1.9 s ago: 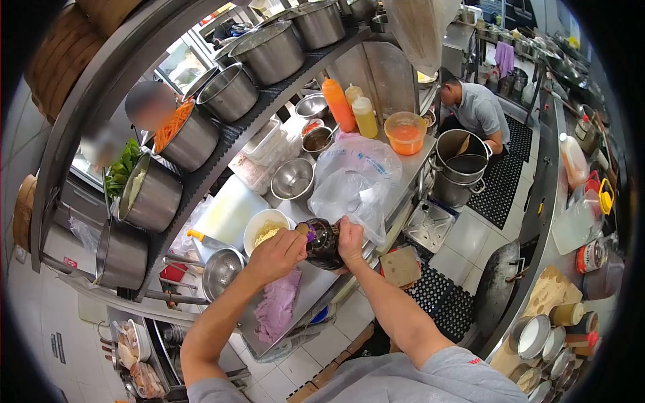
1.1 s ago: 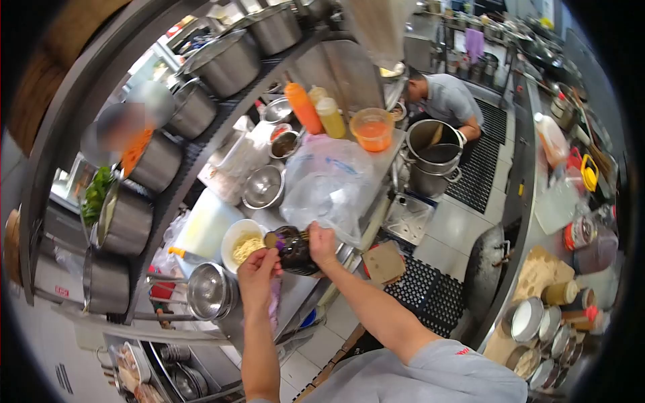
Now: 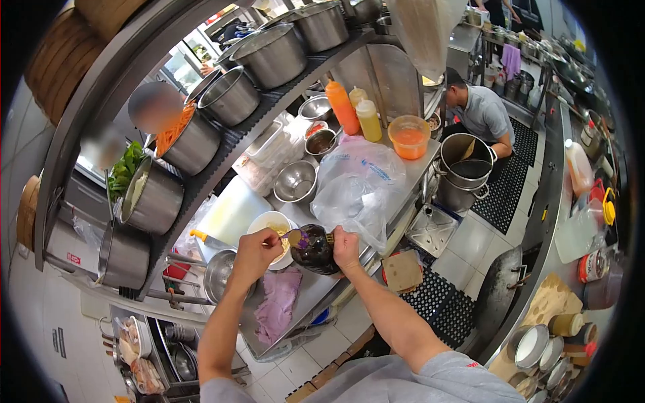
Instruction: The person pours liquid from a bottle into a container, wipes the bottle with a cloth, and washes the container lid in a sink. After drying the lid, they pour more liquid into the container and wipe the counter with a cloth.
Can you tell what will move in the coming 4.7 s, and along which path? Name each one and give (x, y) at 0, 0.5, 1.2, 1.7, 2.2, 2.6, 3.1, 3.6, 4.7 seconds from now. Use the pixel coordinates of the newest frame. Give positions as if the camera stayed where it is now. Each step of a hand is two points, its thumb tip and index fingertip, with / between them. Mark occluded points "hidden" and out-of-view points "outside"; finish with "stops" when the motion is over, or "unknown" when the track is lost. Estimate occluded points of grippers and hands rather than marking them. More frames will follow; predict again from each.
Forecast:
large dark sauce bottle: (314, 249) (315, 248) (333, 263) (328, 266) (323, 261) (321, 257) (316, 255) (307, 260) (307, 267)
purple plastic seal strip: (297, 238) (298, 236) (307, 238) (304, 239) (305, 240) (347, 249) (355, 306) hidden hidden
left hand: (280, 248)/(276, 247) (288, 227)/(295, 224) (299, 221)/(304, 216) (334, 255)/(279, 214) (329, 248)/(286, 213) (325, 248)/(297, 218) (301, 246)/(293, 225) (294, 248)/(294, 227) (290, 266)/(298, 243)
right hand: (337, 227)/(335, 241) (334, 227)/(333, 240) (317, 247)/(302, 235) (314, 237)/(285, 231) (314, 227)/(305, 228) (359, 260)/(351, 253) (354, 311)/(350, 302) (317, 264)/(321, 227) (306, 283)/(328, 238)

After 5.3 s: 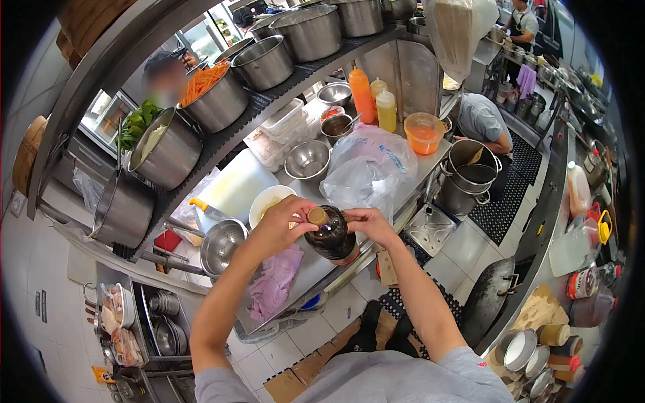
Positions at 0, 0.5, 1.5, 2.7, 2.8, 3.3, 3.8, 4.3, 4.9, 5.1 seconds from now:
large dark sauce bottle: (331, 235) (330, 234) (317, 239) (290, 226) (290, 226) (304, 225) (306, 218) (306, 215) (305, 228) (308, 229)
purple cloth: (274, 283) (274, 283) (274, 283) (261, 277) (274, 275) (306, 221) (297, 235) (291, 237) (294, 245) (302, 253)
left hand: (314, 227)/(316, 207) (312, 228)/(309, 213) (309, 231)/(303, 212) (289, 304)/(300, 294) (276, 289)/(285, 276) (320, 221)/(319, 194) (323, 223)/(318, 194) (320, 222)/(319, 194) stops
right hand: (344, 227)/(337, 212) (342, 214)/(335, 207) (327, 209)/(318, 204) (302, 290)/(298, 279) (313, 273)/(312, 262) (323, 215)/(327, 206) (323, 213)/(322, 206) (321, 220)/(323, 213) (316, 224)/(317, 213) (318, 220)/(318, 208)

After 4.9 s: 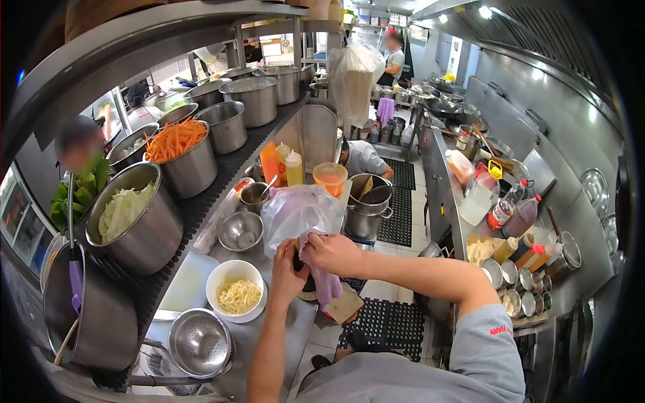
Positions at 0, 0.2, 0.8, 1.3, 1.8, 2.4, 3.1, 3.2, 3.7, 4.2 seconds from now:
large dark sauce bottle: (303, 270) (305, 272) (306, 268) (304, 263) (302, 263) (304, 261) (309, 259) (306, 248) (292, 250) (292, 250)
purple cloth: (324, 274) (326, 280) (323, 268) (324, 276) (323, 272) (326, 265) (332, 232) (338, 244) (344, 329) (256, 326)
left hand: (307, 265)/(298, 239) (307, 265)/(297, 240) (308, 265)/(296, 241) (307, 265)/(297, 241) (310, 265)/(296, 241) (312, 253)/(300, 242) (308, 244)/(300, 236) (303, 231)/(291, 220) (276, 346)/(274, 340) outside
right hand: (316, 259)/(312, 250) (312, 258)/(308, 248) (316, 250)/(314, 242) (314, 249)/(318, 246) (316, 239)/(315, 235) (322, 240)/(316, 237) (337, 215)/(331, 217) (346, 221)/(337, 221) (343, 315)/(335, 317) (261, 343)/(248, 345)

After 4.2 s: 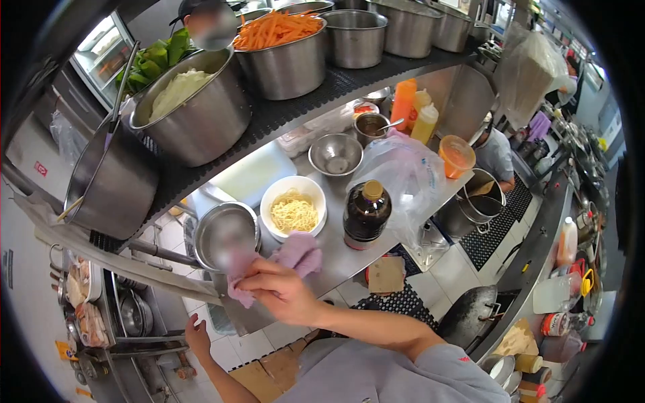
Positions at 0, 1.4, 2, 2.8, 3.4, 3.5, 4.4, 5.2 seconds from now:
large dark sauce bottle: (366, 215) (377, 238) (370, 235) stops
purple cloth: (277, 262) (259, 284) stops
left hand: (204, 323)/(194, 315) (368, 226)/(380, 206) (352, 194)/(358, 190) (372, 222)/(359, 211) (371, 229)/(352, 220) (369, 232)/(352, 223) (372, 225)/(364, 226) (366, 210)/(358, 216)
right hand: (254, 294)/(236, 290) (378, 212)/(370, 205) (381, 213)/(373, 210) (381, 214)/(373, 208) (373, 223)/(372, 215) (372, 226)/(372, 219) (381, 225)/(377, 224) (375, 225)/(375, 223)

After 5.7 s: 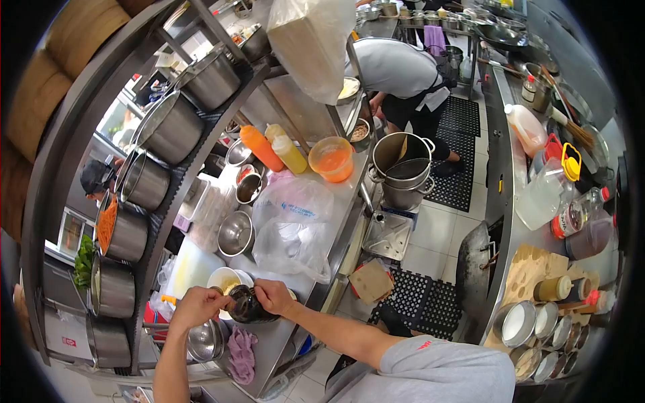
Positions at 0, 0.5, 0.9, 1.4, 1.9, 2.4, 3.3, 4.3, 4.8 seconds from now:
left hand: (228, 300)/(224, 308) (228, 307)/(218, 309) (222, 300)/(225, 304) (229, 310)/(218, 311) (232, 309)/(223, 311) (230, 308)/(223, 315) (213, 314)/(217, 321) (253, 330)/(250, 322) (343, 339)/(339, 326)
right hand: (253, 290)/(258, 289) (255, 286)/(256, 290) (256, 283)/(259, 288) (257, 285)/(257, 289) (258, 287)/(258, 288) (256, 286)/(257, 290) (263, 299)/(263, 294) (513, 279)/(530, 278) (557, 285)/(570, 279)

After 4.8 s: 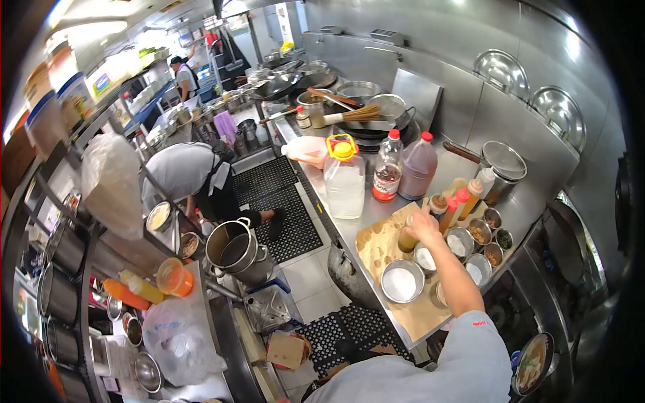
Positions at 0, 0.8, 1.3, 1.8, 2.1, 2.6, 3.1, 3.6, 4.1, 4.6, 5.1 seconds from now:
squeeze bottle with cream lid: (410, 236) (351, 238) (307, 263) (299, 260) (311, 282) (313, 271) (274, 363) outside outside outside outside
left hand: (289, 402)/(278, 395) (368, 253)/(334, 227) (323, 276)/(290, 252) (310, 273)/(267, 243) (316, 305)/(308, 256) (319, 284)/(302, 251) (284, 378)/(250, 351) outside outside outside outside
right hand: (407, 228)/(416, 213) (346, 244)/(346, 215) (299, 276)/(294, 247) (303, 297)/(286, 244) (320, 311)/(291, 280) (302, 290)/(299, 262) (282, 383)/(251, 362) outside outside outside outside

